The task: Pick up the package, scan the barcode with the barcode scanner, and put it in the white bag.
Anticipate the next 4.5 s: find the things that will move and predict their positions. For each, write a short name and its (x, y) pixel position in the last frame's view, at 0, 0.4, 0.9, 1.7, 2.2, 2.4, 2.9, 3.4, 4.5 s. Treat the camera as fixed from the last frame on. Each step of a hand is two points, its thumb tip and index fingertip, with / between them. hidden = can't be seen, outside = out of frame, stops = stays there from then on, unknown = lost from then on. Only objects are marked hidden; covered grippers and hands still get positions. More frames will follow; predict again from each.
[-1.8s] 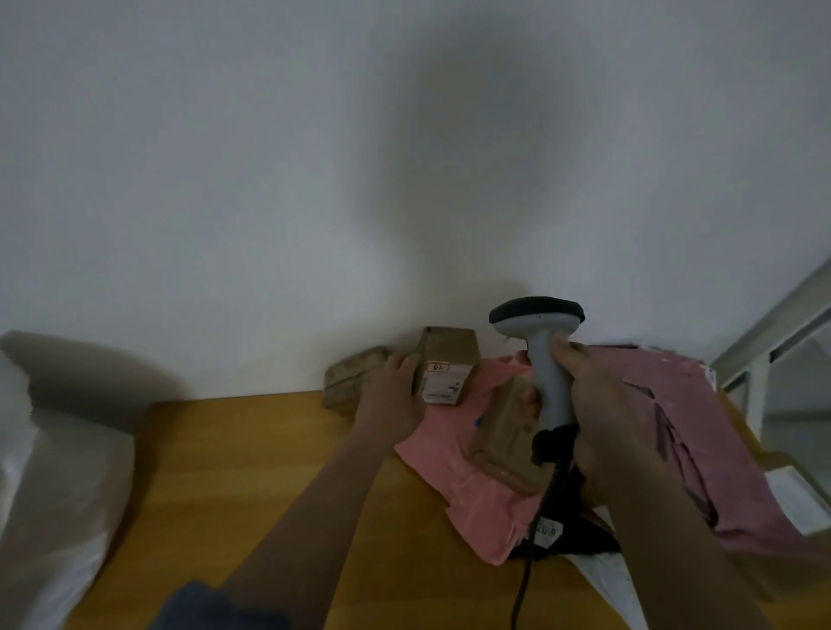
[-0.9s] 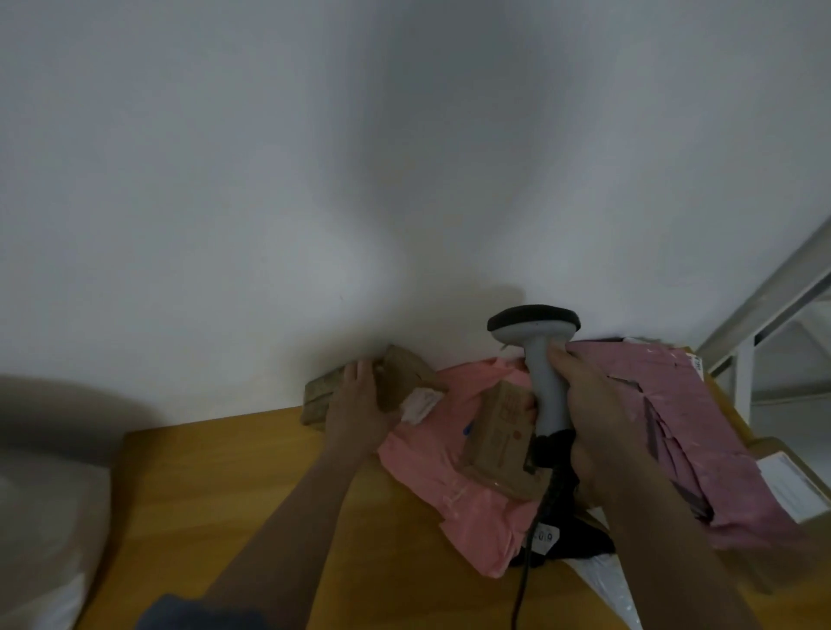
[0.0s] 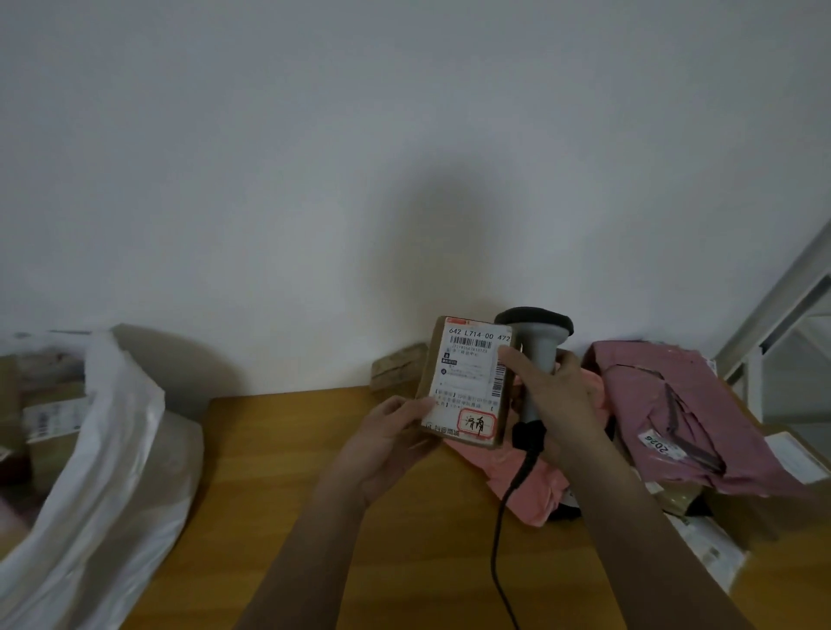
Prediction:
gray corded barcode scanner: (538, 357) (518, 356) (503, 339) (500, 333) (370, 349) (239, 378) (139, 410) (115, 401) outside
small cardboard box with red-marked label: (466, 379) (413, 381) (373, 378) (370, 384) (199, 355) outside outside outside outside
large white woven bag: (91, 481) (91, 481) (91, 481) (91, 481) (91, 481) (91, 481) (91, 481) (89, 532) (18, 502)
left hand: (436, 407)/(433, 403) (407, 409)/(384, 410) (383, 399)/(357, 410) (382, 407)/(355, 418) (214, 379)/(156, 400) (32, 401)/outside outside outside outside
right hand: (499, 346)/(528, 348) (512, 338)/(508, 351) (493, 305)/(481, 323) (491, 299)/(476, 316) (331, 351)/(336, 345) (194, 390)/(214, 371) (100, 431)/(129, 410) (56, 415)/(120, 391) outside

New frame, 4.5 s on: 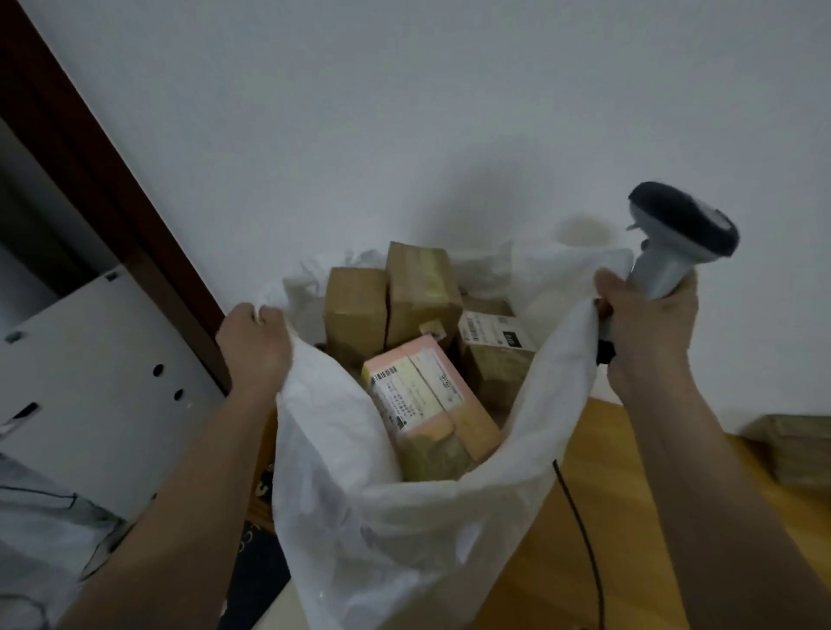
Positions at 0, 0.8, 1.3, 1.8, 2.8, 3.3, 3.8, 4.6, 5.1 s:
gray corded barcode scanner: (662, 262) (633, 292) (691, 318) (718, 262) (541, 295) (567, 232) (592, 258) (647, 422) (636, 529)
large white woven bag: (422, 429) (428, 453) (443, 482) (459, 484) (458, 422) (437, 403) (439, 418) (435, 456) (424, 447)
left hand: (267, 311)/(270, 334) (295, 327)/(285, 313) (258, 367)/(255, 365) (321, 338)/(285, 335) (363, 289)/(365, 297) (326, 252)/(315, 249) (345, 250)/(332, 235) (411, 420)/(325, 393) (427, 527)/(435, 548)
right hand: (597, 275)/(636, 258) (583, 310)/(608, 297) (632, 334)/(660, 322) (670, 281)/(689, 268) (533, 314)/(537, 309) (539, 246)/(560, 231) (560, 271)/(586, 261) (592, 431)/(627, 412) (588, 541)/(613, 522)

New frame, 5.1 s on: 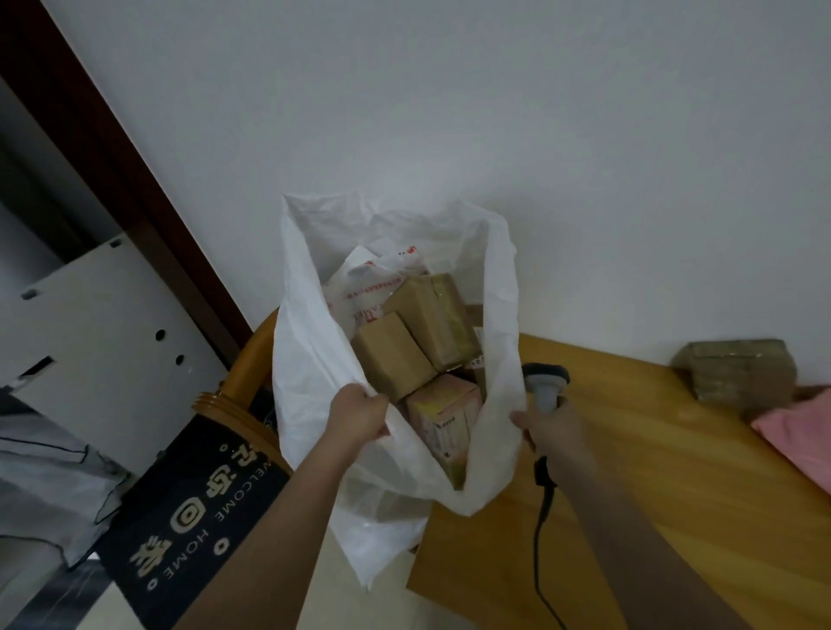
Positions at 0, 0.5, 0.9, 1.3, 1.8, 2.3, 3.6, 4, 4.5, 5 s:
gray corded barcode scanner: (545, 400) (589, 318) (622, 344) (803, 375) outside outside outside outside outside outside
large white woven bag: (396, 377) (386, 377) outside stops
left hand: (379, 395)/(384, 408) (307, 320)/(304, 338) (416, 328)/(408, 300) (604, 376)/(622, 351) outside outside outside outside outside outside
right hand: (507, 409)/(532, 400) (543, 323)/(568, 318) (581, 328)/(602, 341) (746, 361)/(769, 367) outside outside outside outside outside outside

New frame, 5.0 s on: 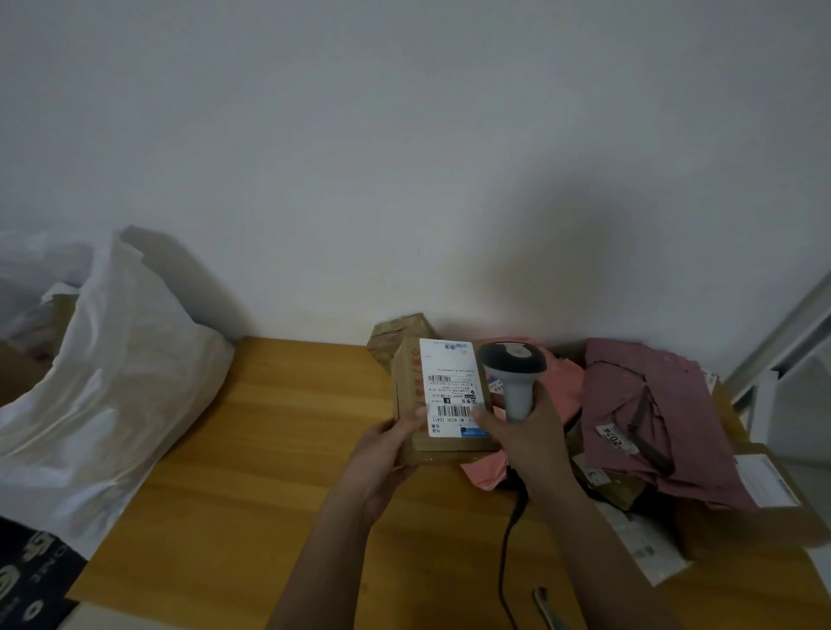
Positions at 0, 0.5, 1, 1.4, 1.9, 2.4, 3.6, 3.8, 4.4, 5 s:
gray corded barcode scanner: (515, 388) (520, 399) (511, 391) (477, 409) (475, 420) (484, 412) (315, 398) (232, 385) (309, 376) (464, 337)
cardboard box with black stripe and blue-marked label: (441, 397) (423, 388) (442, 445) (430, 487) (381, 438) (383, 437) (147, 355) (14, 313) (6, 414) (6, 414)
left hand: (426, 408)/(432, 416) (444, 420)/(446, 422) (412, 459)/(344, 406) (407, 526)/(397, 456) (383, 466)/(386, 468) (390, 462)/(389, 463) (124, 397)/(133, 397) outside (189, 344)/(188, 337) (395, 348)/(399, 337)
right hand: (471, 410)/(498, 384) (470, 401)/(488, 390) (471, 435)/(494, 388) (452, 468)/(458, 403) (464, 401)/(457, 410) (476, 386)/(461, 402) (286, 380)/(289, 375) (200, 368)/(214, 370) (291, 364)/(297, 374) (450, 325)/(455, 331)

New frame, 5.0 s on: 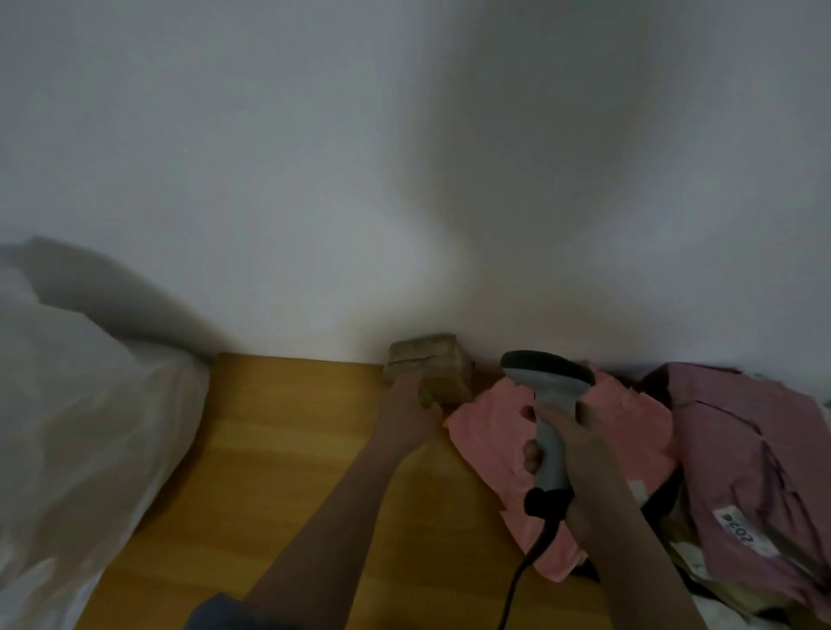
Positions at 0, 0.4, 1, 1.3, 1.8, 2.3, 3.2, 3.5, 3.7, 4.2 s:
gray corded barcode scanner: (551, 416) (535, 420) (542, 428) (532, 430) (520, 430) (484, 451) (276, 539) (254, 565) (233, 586) (264, 526)
small taped box with black-marked label: (428, 368) (427, 397) (397, 411) (401, 410) (377, 451) (366, 487) (287, 440) (284, 446) (282, 447) (225, 387)
left hand: (432, 403)/(435, 382) (450, 439)/(441, 421) (428, 421)/(381, 430) (416, 418)/(369, 379) (364, 453)/(367, 395) (365, 491)/(326, 472) (260, 479)/(256, 481) (256, 494)/(254, 487) (249, 498)/(248, 489) (141, 479)/(140, 464)
right hand: (530, 400)/(532, 399) (516, 408)/(519, 404) (524, 415)/(526, 412) (515, 419)/(517, 415) (500, 421)/(505, 416) (465, 439)/(465, 442) (260, 499)/(253, 526) (241, 521)/(233, 551) (213, 544)/(217, 564) (245, 487)/(250, 496)

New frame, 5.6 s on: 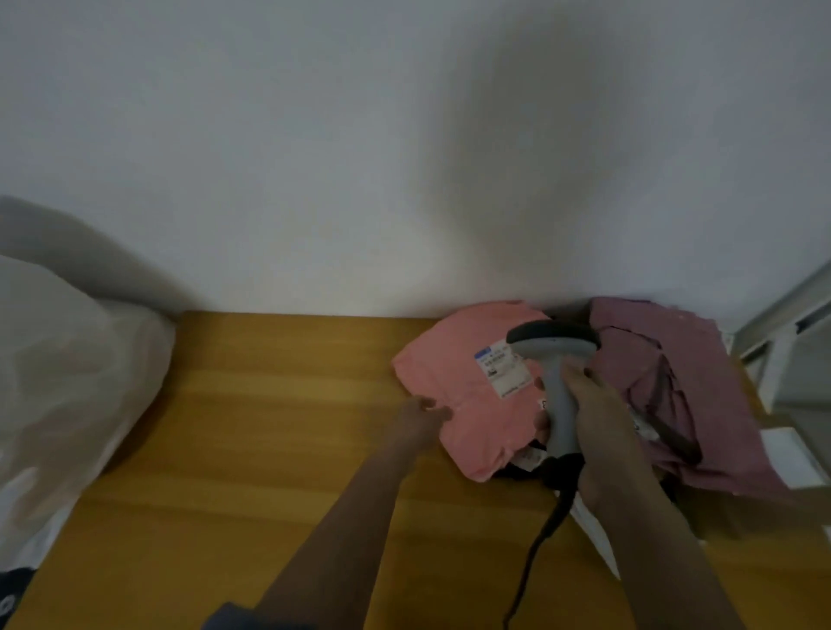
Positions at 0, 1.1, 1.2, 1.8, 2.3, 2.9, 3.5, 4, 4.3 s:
gray corded barcode scanner: (558, 387) (413, 435) (397, 444) (372, 459) (365, 465) (364, 472) (252, 414) outside outside
pink plastic mailer: (483, 383) (346, 467) (343, 470) (336, 466) (333, 463) (326, 466) outside outside outside
left hand: (449, 408)/(433, 405) (296, 530)/(295, 545) (292, 532)/(293, 545) (294, 511)/(296, 527) (290, 498)/(296, 519) (274, 500)/(283, 499) outside outside outside
right hand: (558, 363)/(545, 372) (404, 408)/(398, 424) (388, 416)/(383, 435) (361, 429)/(356, 447) (353, 436)/(347, 450) (347, 437)/(349, 446) (242, 385)/(240, 390) outside outside

